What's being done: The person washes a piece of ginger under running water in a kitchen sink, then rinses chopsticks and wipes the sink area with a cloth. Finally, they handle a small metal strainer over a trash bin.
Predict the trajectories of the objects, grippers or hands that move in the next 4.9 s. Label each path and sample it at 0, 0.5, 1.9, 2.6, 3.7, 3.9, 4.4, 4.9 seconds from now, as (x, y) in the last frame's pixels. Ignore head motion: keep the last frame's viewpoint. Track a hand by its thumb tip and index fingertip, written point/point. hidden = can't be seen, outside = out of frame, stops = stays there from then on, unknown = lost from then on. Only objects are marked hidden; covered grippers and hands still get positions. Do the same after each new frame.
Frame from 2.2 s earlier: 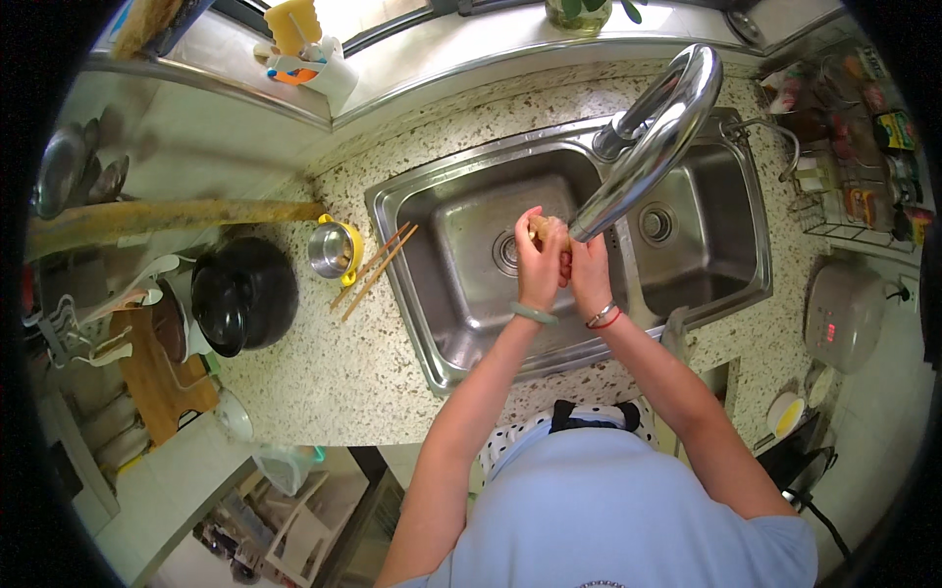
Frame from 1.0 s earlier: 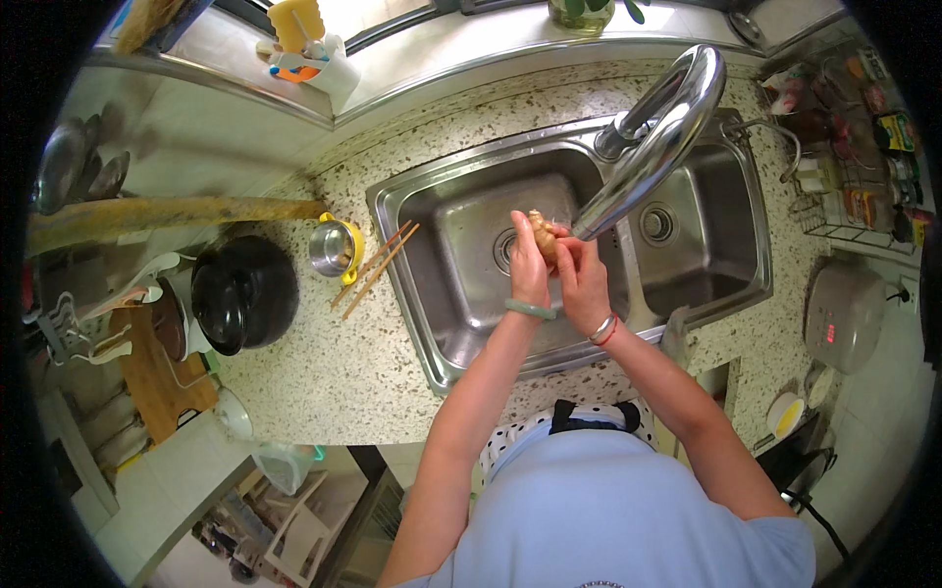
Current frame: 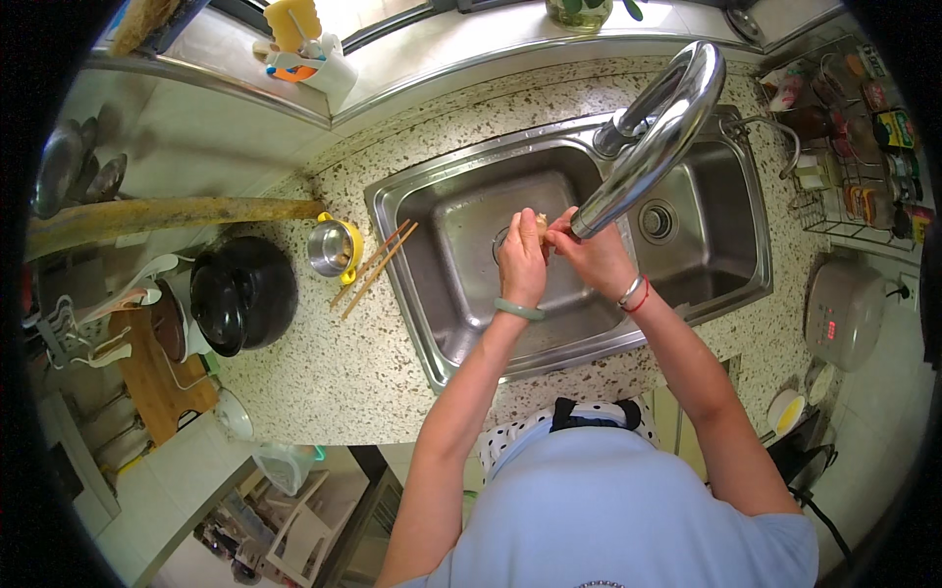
left hand: (527, 212)/(545, 232) (517, 209)/(549, 237) (526, 208)/(556, 248) (528, 207)/(549, 225) (528, 213)/(559, 242) (532, 216)/(551, 232) (523, 218)/(542, 237) (523, 221)/(545, 237)

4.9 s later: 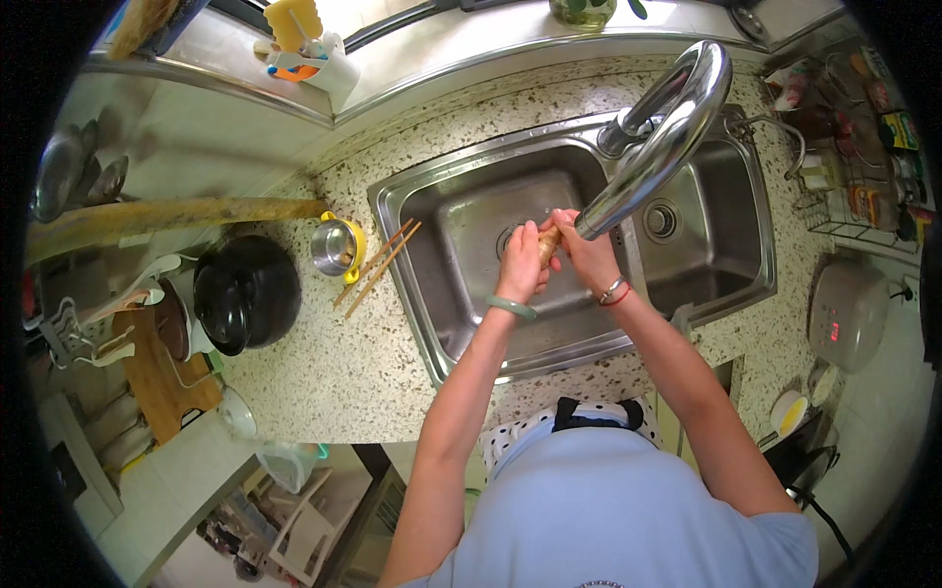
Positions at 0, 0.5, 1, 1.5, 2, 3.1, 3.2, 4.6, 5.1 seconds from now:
piece of ginger: (548, 245) (542, 237) (534, 225) (542, 237) (540, 241) stops
right hand: (556, 218)/(550, 228) (539, 231)/(538, 244) (545, 215)/(536, 222) (549, 223)/(540, 226) (559, 223)/(548, 224) (553, 234)/(550, 221) (553, 234)/(550, 221) (556, 234)/(560, 230) (555, 232)/(554, 235)

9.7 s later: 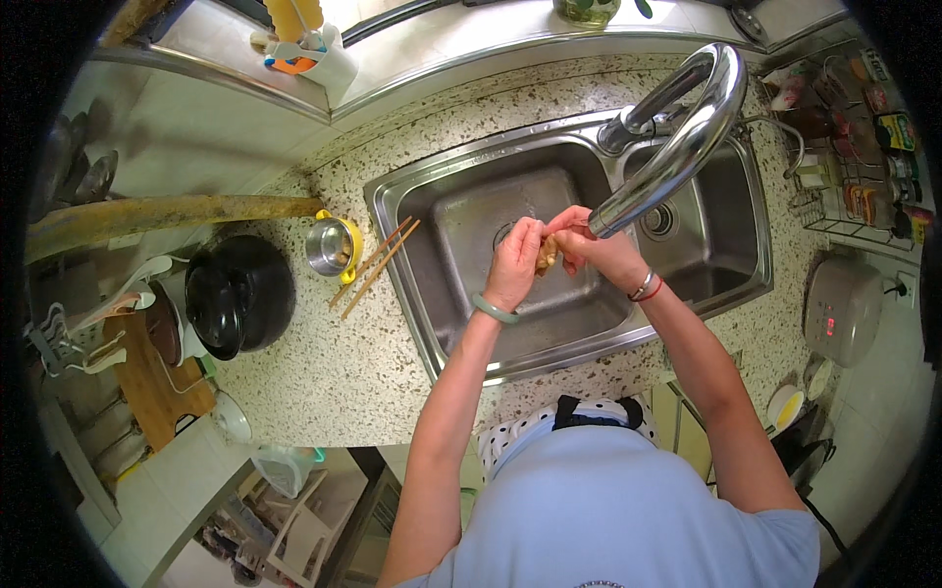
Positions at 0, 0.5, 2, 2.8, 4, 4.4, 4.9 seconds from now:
piece of ginger: (546, 254) (544, 255) (543, 242) (559, 228) (541, 220) (549, 236) (552, 238)
left hand: (537, 223)/(550, 236) (537, 229)/(551, 244) (553, 227)/(548, 227) (546, 210)/(545, 216) (552, 225)/(544, 208) (566, 237)/(552, 219) (570, 243)/(562, 225)
right hand: (560, 236)/(555, 236) (557, 242)/(551, 241) (563, 210)/(567, 228) (571, 205)/(566, 239) (582, 227)/(578, 207) (549, 220)/(539, 227) (575, 225)/(566, 217)

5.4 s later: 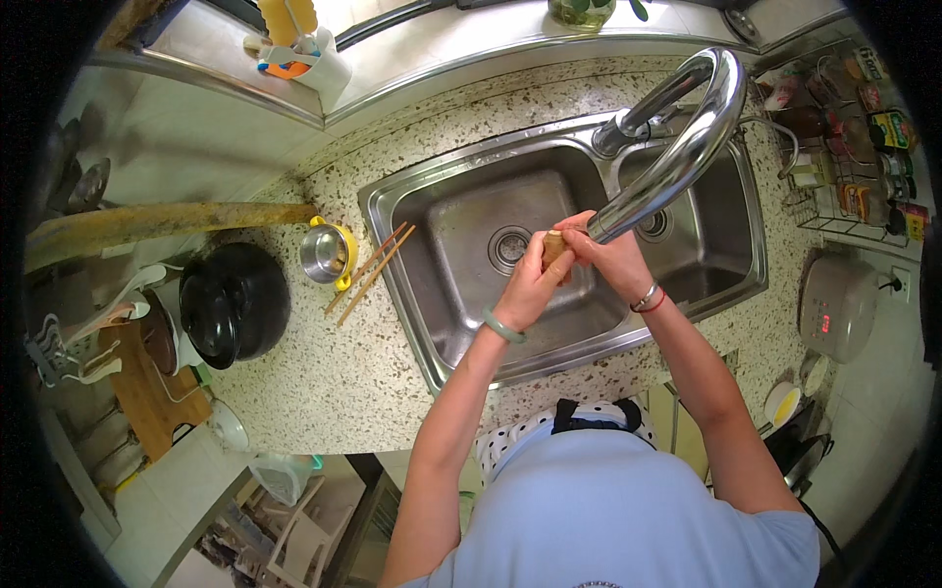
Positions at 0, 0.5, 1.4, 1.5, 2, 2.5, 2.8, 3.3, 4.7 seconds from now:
left hand: (565, 250)/(568, 242) (527, 225)/(555, 253) (535, 229)/(540, 248) (531, 230)/(540, 249) (523, 225)/(547, 251) (527, 228)/(550, 235) (538, 229)/(558, 246) (548, 229)/(558, 253) (525, 207)/(541, 225)
right hand: (569, 238)/(562, 230) (560, 238)/(554, 233) (554, 240)/(553, 234) (553, 239)/(551, 233) (556, 239)/(551, 234) (552, 241)/(552, 234) (551, 237)/(543, 239) (565, 229)/(553, 239) (563, 223)/(561, 227)

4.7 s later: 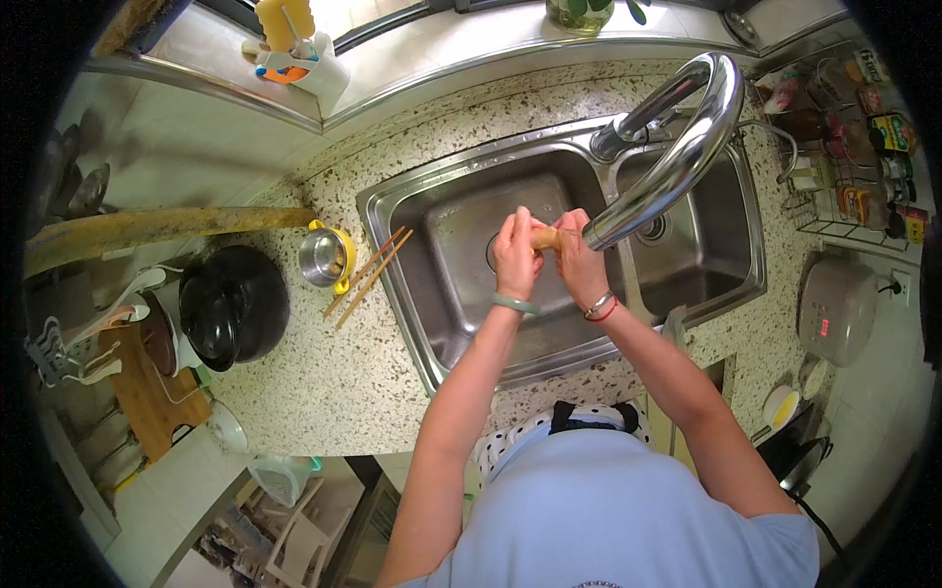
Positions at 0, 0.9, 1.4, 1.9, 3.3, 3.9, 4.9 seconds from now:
piece of ginger: (545, 238) (537, 251) (488, 257) (336, 258) (277, 261) (266, 240) (266, 240)
small steel cup with yellow handles: (325, 256) (325, 256) (325, 256) (325, 256) (292, 245) (278, 227) (277, 232)
pair of wooden chopsticks: (368, 276) (368, 276) (368, 276) (368, 276) (368, 276) (368, 276) (523, 261)
left hand: (522, 212)/(538, 229) (517, 245)/(522, 232) (481, 254)/(474, 240) (349, 261)/(352, 258) (312, 263)/(316, 266) (302, 243)/(306, 246) (533, 278)/(537, 283)
right hand: (561, 227)/(558, 231) (561, 224)/(538, 228) (526, 233)/(509, 247) (407, 222)/(397, 233) (359, 255)/(358, 260) (420, 246)/(411, 254) (546, 218)/(531, 225)

